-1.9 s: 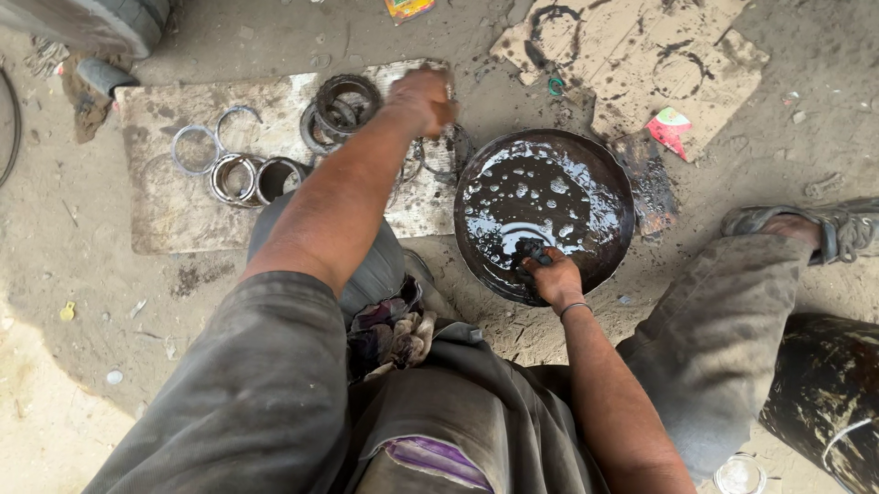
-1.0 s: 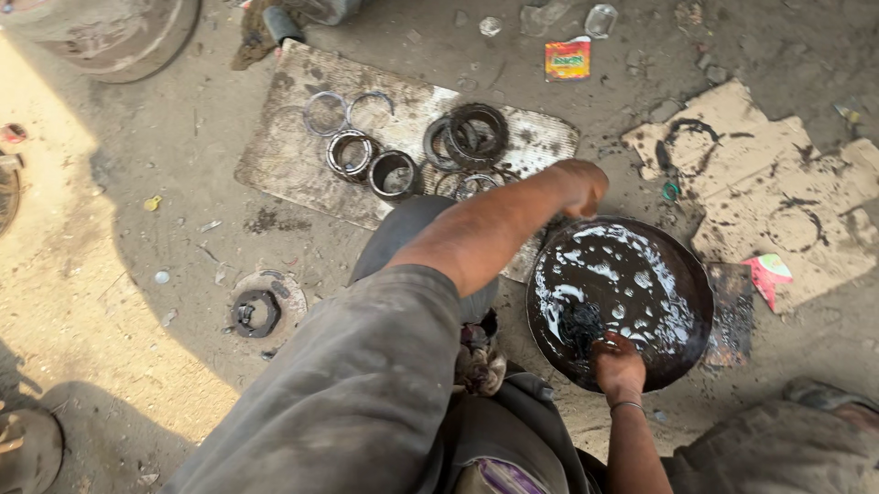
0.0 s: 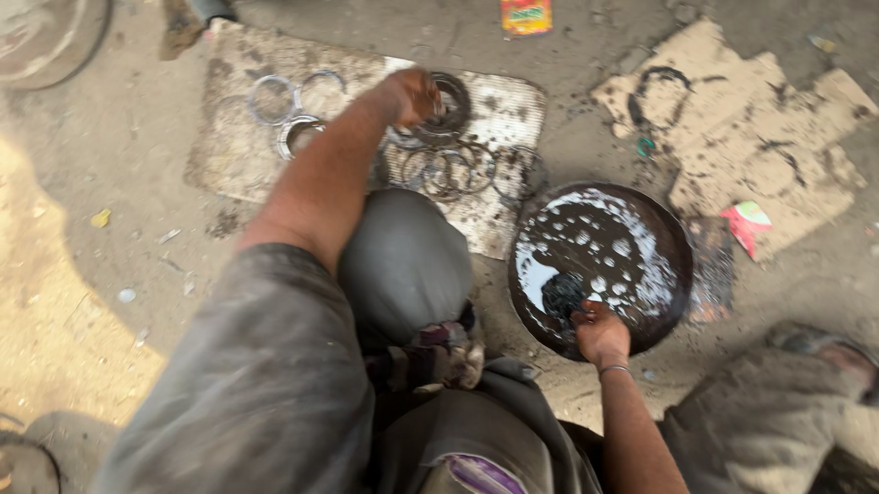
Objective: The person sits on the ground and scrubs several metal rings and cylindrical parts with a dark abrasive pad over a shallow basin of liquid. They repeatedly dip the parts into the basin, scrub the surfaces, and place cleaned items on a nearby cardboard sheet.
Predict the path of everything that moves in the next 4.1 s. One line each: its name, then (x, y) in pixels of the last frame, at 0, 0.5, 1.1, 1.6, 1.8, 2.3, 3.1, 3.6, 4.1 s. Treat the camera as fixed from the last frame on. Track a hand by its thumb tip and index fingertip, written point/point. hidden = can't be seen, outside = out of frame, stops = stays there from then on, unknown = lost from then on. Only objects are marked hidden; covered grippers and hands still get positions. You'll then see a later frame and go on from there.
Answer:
dark metal cylindrical sleeve: (359, 160) (359, 160) (360, 174) (483, 205) (548, 249) (545, 269) (570, 265) (567, 267) hidden
dark scrubbing pad: (563, 296) (552, 303) (557, 307) (578, 313) (599, 317) (655, 321) (693, 298) stops
left hand: (434, 112)/(429, 112) (368, 136)/(355, 142) (377, 192)/(369, 194) (477, 182)/(472, 181) (557, 221)/(550, 225) (536, 248)/(533, 247) (550, 252)/(548, 235) (547, 254)/(552, 237) (583, 269)/(579, 263)
right hand: (575, 316)/(585, 305) (574, 313)/(583, 304) (569, 321)/(579, 314) (555, 342)/(559, 317) (582, 325)/(583, 332) (579, 335)/(578, 315) (578, 325)/(586, 318) (566, 332)/(567, 330) (587, 240)/(594, 222)

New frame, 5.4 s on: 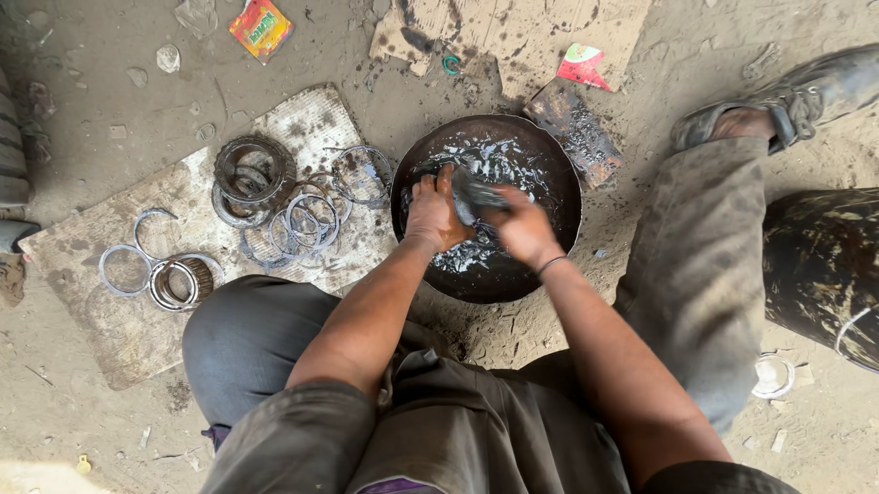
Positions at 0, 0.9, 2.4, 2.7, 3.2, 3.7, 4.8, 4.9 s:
dark metal cylindrical sleeve: (464, 203) (479, 200) (478, 234) (480, 233) (469, 236) (475, 237) (479, 230) (485, 235)
dark scrubbing pad: (481, 193) (494, 181) (493, 182) (502, 199) (492, 185) (498, 191) (505, 189) (498, 181)
left hand: (471, 237)/(442, 169) (490, 246)/(471, 169) (466, 208)/(460, 201) (478, 197)/(469, 207) (472, 199)/(463, 202) (482, 187)/(470, 198) (485, 199)/(472, 211) (489, 197)/(470, 217)
right hand: (494, 217)/(489, 199) (498, 178)/(505, 160) (493, 183)/(489, 187) (504, 178)/(482, 193) (497, 178)/(489, 176) (505, 170)/(489, 182) (504, 167)/(500, 173) (502, 165)/(486, 178)

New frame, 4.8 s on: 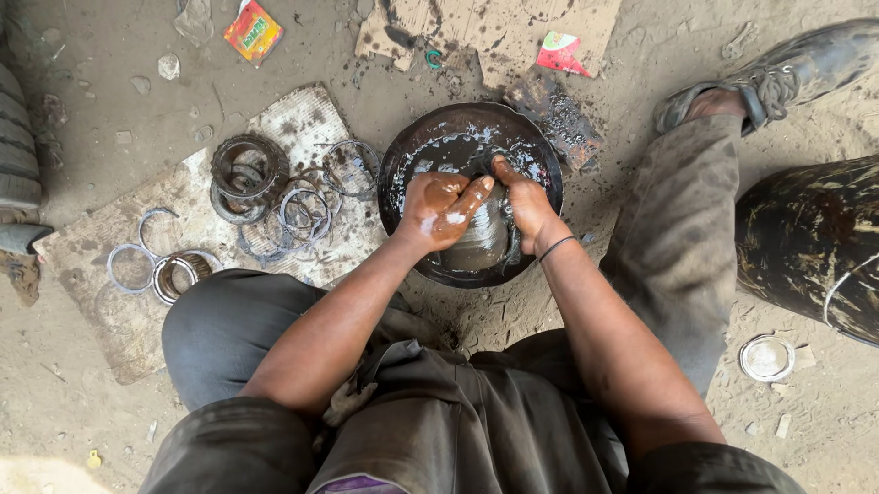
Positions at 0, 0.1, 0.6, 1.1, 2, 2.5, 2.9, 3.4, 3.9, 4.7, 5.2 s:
dark metal cylindrical sleeve: (478, 228) (484, 232) (486, 230) (479, 205) (456, 169) (446, 196) (438, 188) (463, 195) (456, 204) (463, 200) (443, 191)
dark scrubbing pad: (500, 185) (493, 178) (525, 248) (516, 262) (482, 249) (510, 206) (492, 232) hidden hidden (462, 242) (480, 226)
left hand: (484, 197)/(471, 209) (487, 195)/(469, 215) (471, 176)/(466, 198) (441, 152)/(445, 173) (412, 137)/(421, 163) (410, 172)/(421, 190) (400, 172)/(412, 186) (427, 157)/(443, 200) (420, 171)/(434, 188) (433, 158)/(436, 180) (420, 150)/(405, 165)
right hand: (501, 165)/(500, 174) (498, 164)/(486, 178) (505, 169)/(481, 185) (510, 174)/(485, 174) (496, 188)/(476, 188) (495, 234)/(519, 233) (492, 231)/(500, 228) (498, 189)/(489, 183) (443, 262)/(445, 252) (450, 259)/(452, 243) (485, 244)/(470, 206)

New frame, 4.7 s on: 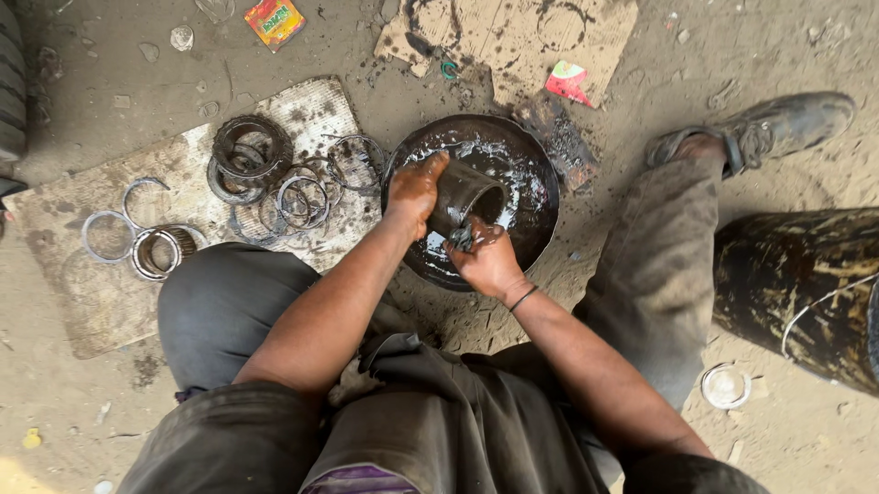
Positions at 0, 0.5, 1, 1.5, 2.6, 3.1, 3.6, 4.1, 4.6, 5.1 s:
dark metal cylindrical sleeve: (466, 199) (448, 188) (454, 194) (450, 191) (459, 208) (446, 186) (488, 216) (463, 192) (444, 171) (463, 182)
dark scrubbing pad: (463, 237) (479, 225) (499, 188) (498, 182) hidden hidden hidden (470, 240) (484, 218) (501, 192)
left hand: (441, 156)/(441, 178) (432, 145)/(413, 162) (438, 151)/(416, 162) (428, 146)/(415, 158) (455, 162)/(449, 173) (430, 145)/(429, 152) (480, 176)/(463, 192) (440, 163)/(430, 172) (423, 152)/(418, 159) (442, 157)/(434, 169)
right hand: (450, 252)/(453, 238) (484, 242)/(472, 205) (485, 203)/(505, 185) (495, 203)/(498, 181) (457, 229)/(461, 229) (503, 196)/(508, 186) (514, 181)/(494, 178) (466, 219)/(458, 233) (495, 197)/(476, 218) (492, 201)/(498, 180)

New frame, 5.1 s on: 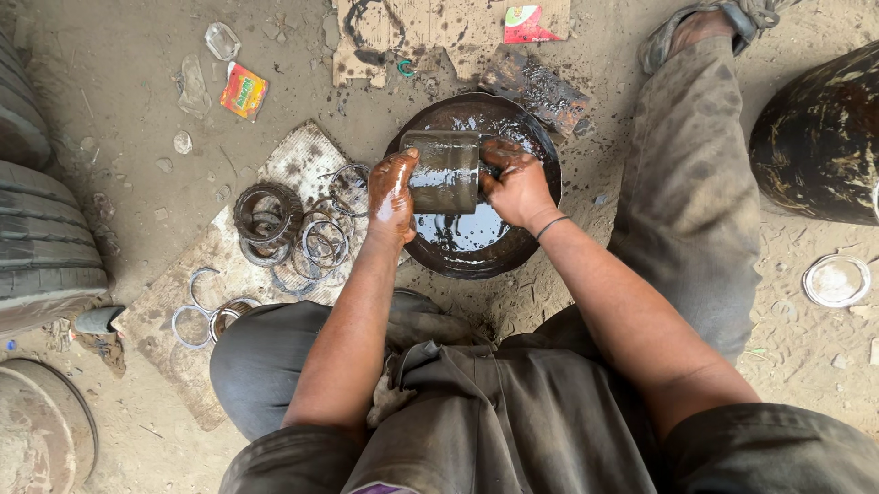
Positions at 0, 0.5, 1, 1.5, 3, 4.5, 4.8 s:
dark metal cylindrical sleeve: (442, 172) (440, 179) (440, 201) (467, 187) (448, 191) (455, 199) (445, 199)
dark scrubbing pad: (489, 167) (485, 201) (499, 205) (489, 193) (465, 156) (498, 204) (502, 185)
left hand: (413, 155)/(412, 169) (416, 161)/(416, 179) (423, 178)/(413, 195) (449, 161)/(464, 176) (415, 151)/(439, 172) (447, 174)/(436, 190) (414, 173)/(406, 183)
right hand: (482, 179)/(483, 156) (479, 201)/(475, 200) (507, 233)/(512, 229) (488, 187)/(493, 174) (448, 161)/(469, 153) (486, 161)/(472, 169) (497, 139)/(501, 133)

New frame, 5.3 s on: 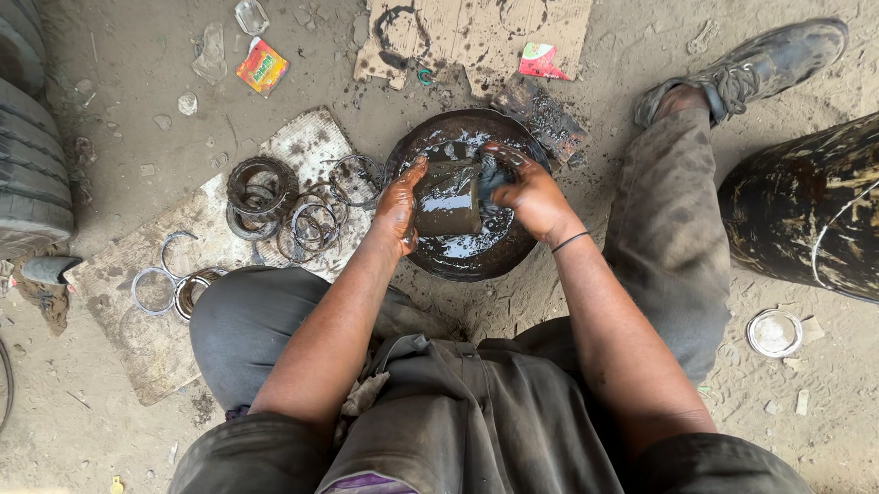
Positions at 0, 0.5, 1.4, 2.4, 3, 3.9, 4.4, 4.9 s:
dark metal cylindrical sleeve: (446, 198) (459, 208) (452, 189) (457, 188) (455, 188) (424, 166) (411, 171) (416, 173)
dark scrubbing pad: (492, 180) (484, 180) (495, 192) (479, 241) (498, 169) (480, 223) (478, 206) (472, 182)
left hand: (424, 161)/(416, 170) (456, 177)/(444, 196) (423, 174)/(423, 181) (429, 155)/(417, 174) (433, 146)/(414, 183) (380, 141)/(389, 153) (362, 136)/(374, 157) (376, 141)/(386, 154)
right hand: (495, 192)/(485, 149) (476, 197)/(478, 167) (491, 205)/(498, 202) (471, 214)/(462, 218) (497, 202)/(501, 185) (465, 211)/(460, 219) (471, 206)/(486, 191) (467, 191)/(483, 173)

